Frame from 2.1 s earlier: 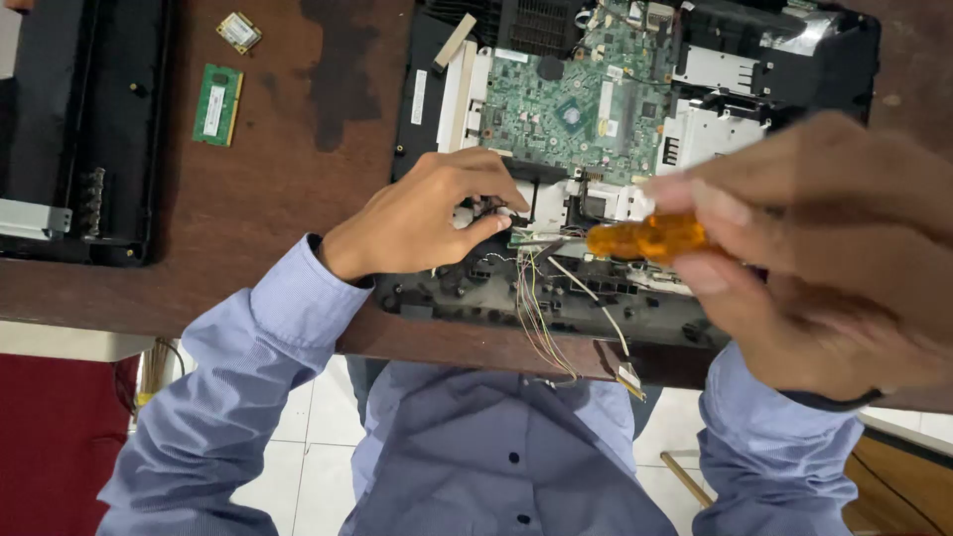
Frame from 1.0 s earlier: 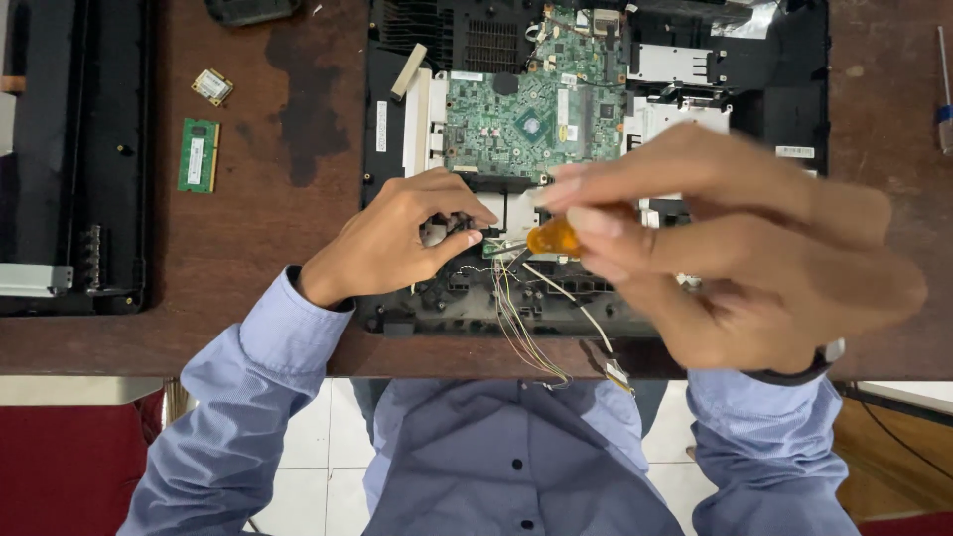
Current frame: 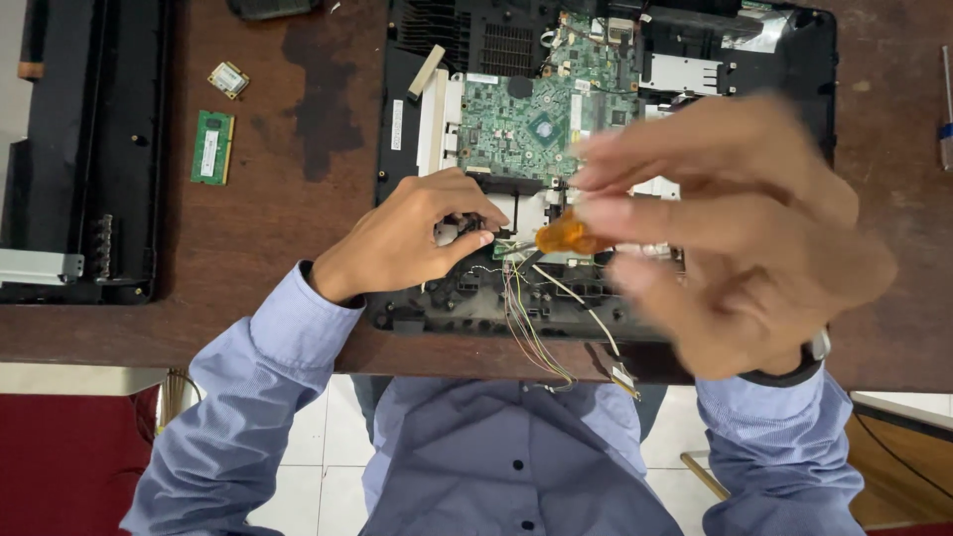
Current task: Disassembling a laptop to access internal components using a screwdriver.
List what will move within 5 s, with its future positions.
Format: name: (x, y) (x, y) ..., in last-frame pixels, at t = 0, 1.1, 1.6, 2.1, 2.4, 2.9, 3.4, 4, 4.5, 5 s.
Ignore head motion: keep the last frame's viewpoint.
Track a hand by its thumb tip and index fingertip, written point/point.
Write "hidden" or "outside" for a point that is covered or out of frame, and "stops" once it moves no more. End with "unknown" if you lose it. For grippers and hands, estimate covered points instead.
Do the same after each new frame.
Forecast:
orange-handled screwdriver: (554, 237) (568, 230) (552, 238) (577, 230) (574, 234) (574, 230) (574, 233) (574, 231) (586, 225) (578, 215)
left hand: (491, 235)/(501, 229) (491, 234)/(503, 223) (490, 234)/(503, 227) (491, 237)/(503, 226) (491, 233)/(505, 218) (489, 234)/(503, 221) (490, 235)/(505, 218) (473, 223)/(499, 215) stops
right hand: (618, 237)/(611, 211) (635, 239)/(606, 205) (609, 258)/(597, 214) (618, 231)/(647, 202) (591, 243)/(633, 194) (639, 255)/(629, 171) (599, 285)/(651, 204) (604, 263)/(635, 187) (634, 233)/(638, 153) (630, 225)/(641, 164)

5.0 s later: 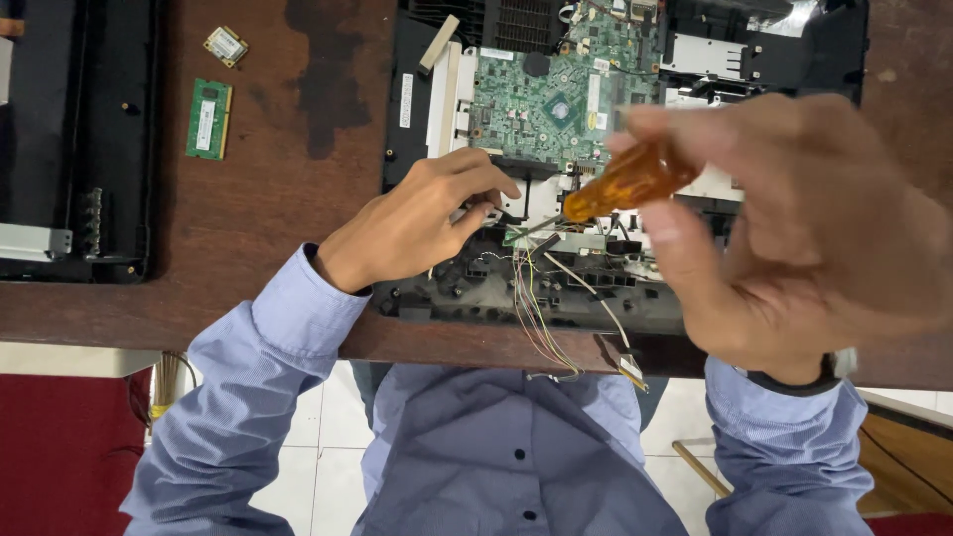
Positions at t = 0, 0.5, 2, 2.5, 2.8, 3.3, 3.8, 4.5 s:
orange-handled screwdriver: (602, 195) (596, 214) (603, 211) (599, 218) (603, 200) (632, 189) (614, 191) (612, 189)
left hand: (484, 203)/(514, 196) (483, 200)/(510, 195) (487, 201)/(510, 191) (492, 204)/(512, 194) (470, 206)/(515, 197) (476, 232)/(509, 203) stops
right hand: (656, 207)/(674, 141) (640, 257)/(664, 169) (665, 243)/(669, 192) (638, 268)/(663, 176) (653, 210)/(678, 153) (708, 182)/(761, 139) (661, 186)/(684, 130) (662, 186)/(688, 124)

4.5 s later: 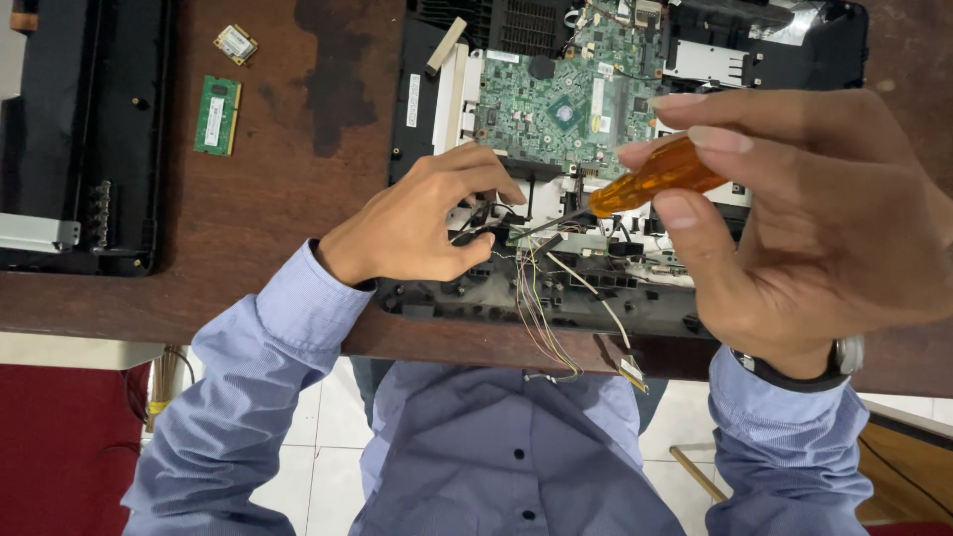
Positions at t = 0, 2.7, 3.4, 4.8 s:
orange-handled screwdriver: (625, 192) hidden (889, 185) (889, 185)
narrow circuit board with wires: (552, 238) (552, 238) (567, 245) (585, 211)
left hand: (483, 234)/(516, 207) (375, 149)/(365, 148) (554, 229)/(547, 233) (564, 239)/(570, 222)

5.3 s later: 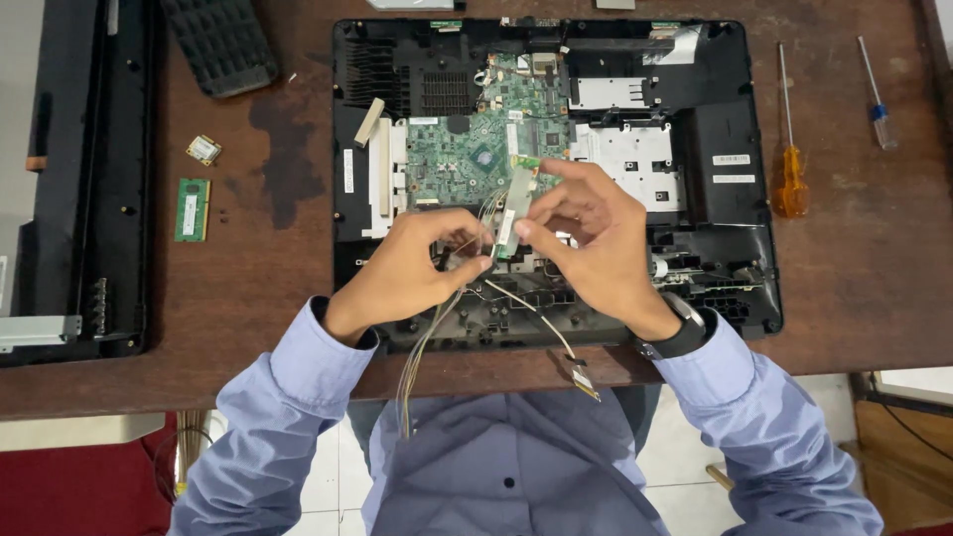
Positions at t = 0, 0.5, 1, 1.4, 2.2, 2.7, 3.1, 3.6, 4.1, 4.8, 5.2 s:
narrow circuit board with wires: (515, 205) (516, 198) (515, 199) (520, 194) (500, 236) (527, 217) (528, 221) (516, 151) (129, 161) (41, 185) (22, 173)
left hand: (487, 260)/(491, 247) (487, 247)/(487, 251) (483, 243)/(487, 249) (482, 232)/(487, 237) (488, 266)/(504, 276) (498, 281)/(502, 234) (493, 298)/(503, 264) (276, 323)/(291, 311) outside outside (63, 279)/(45, 267)
right hand: (518, 226)/(539, 161) (505, 254)/(532, 175) (503, 250)/(518, 184) (502, 235)/(526, 202) (506, 272)/(495, 240) (524, 269)/(520, 229) (525, 287)/(538, 235) (501, 234)/(518, 172) (176, 225)/(151, 202) (77, 177)/(66, 182) (227, 158)/(197, 121)

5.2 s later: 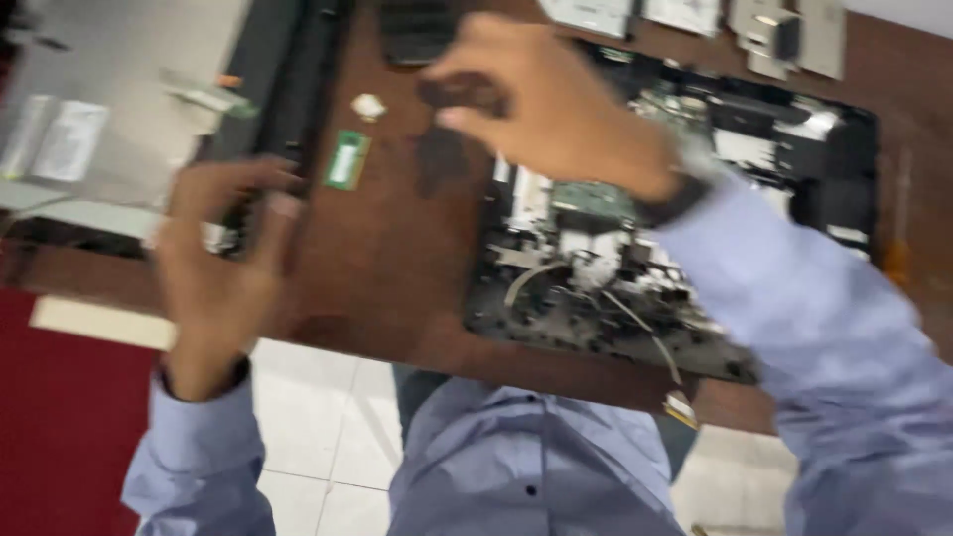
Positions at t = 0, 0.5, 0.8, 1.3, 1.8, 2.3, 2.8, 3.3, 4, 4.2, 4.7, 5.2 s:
orange-handled screwdriver: (898, 243) (898, 243) (898, 243) (898, 243) (898, 243) (898, 243) (898, 243) (898, 243) outside outside (918, 109) (906, 108)
gray display cable with connector: (649, 331) (641, 332) (643, 323) (523, 315) (499, 337) (487, 319) (477, 303) stops
left hand: (278, 196)/(268, 181) (531, 268)/(562, 254) (547, 260)/(567, 237) (527, 254)/(543, 231) (535, 367)/(554, 308) (520, 343)/(541, 329) (502, 334)/(535, 332) (554, 198)/(537, 206) (515, 129)/(517, 106) (513, 131)/(518, 112) (689, 195)/(695, 158) (720, 222)/(722, 224)
right hand: (438, 121)/(429, 82) (657, 375)/(670, 346) (665, 367)/(675, 359) (514, 384)/(499, 373) (568, 445)/(553, 438) (874, 313)/(899, 287) (868, 331)/(883, 308) (914, 205)/(934, 193) outside outside (868, 126)/outside (860, 124)/(949, 71)

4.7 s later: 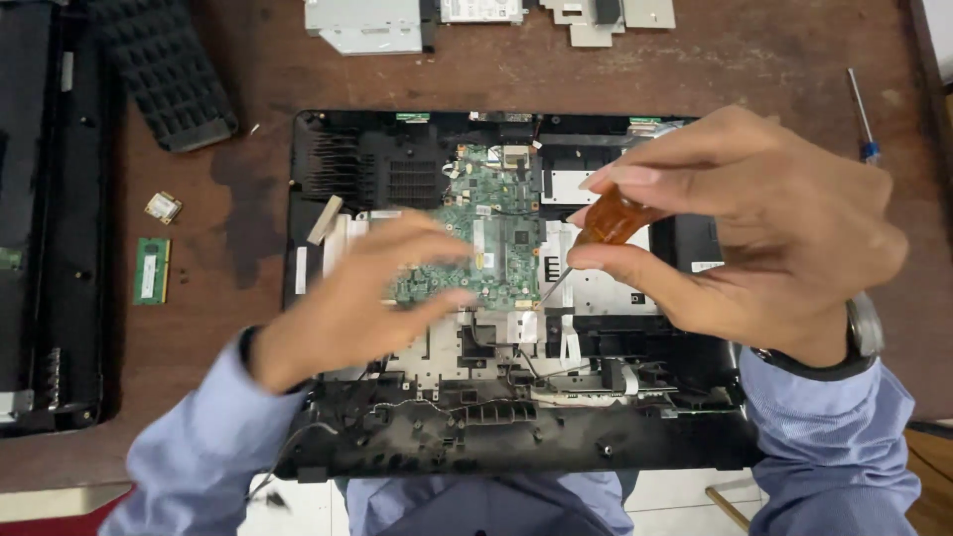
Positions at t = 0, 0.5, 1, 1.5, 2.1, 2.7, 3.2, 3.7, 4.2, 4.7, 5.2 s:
orange-handled screwdriver: (599, 234) (590, 225) (589, 237) (614, 262) (623, 245) (613, 223) (591, 246) (605, 230) (617, 196) (594, 250) (607, 258)
left hand: (467, 303)/(475, 253) (541, 302)/(550, 298) (539, 303)/(550, 301) (522, 310)/(540, 296) (523, 305)/(528, 301) (515, 304)/(531, 301) (511, 303)/(527, 304) (517, 304)/(533, 301) (527, 300)/(532, 296) (521, 304)/(533, 295) (522, 303)/(530, 286)
right hand: (573, 243)/(634, 176) (562, 245)/(617, 186) (579, 259)/(613, 206) (610, 312)/(664, 245) (591, 268)/(641, 230) (593, 242)/(649, 219) (608, 284)/(623, 245) (616, 250)/(608, 238) (587, 179)/(621, 162) (580, 268)/(600, 247) (601, 277)/(613, 261)

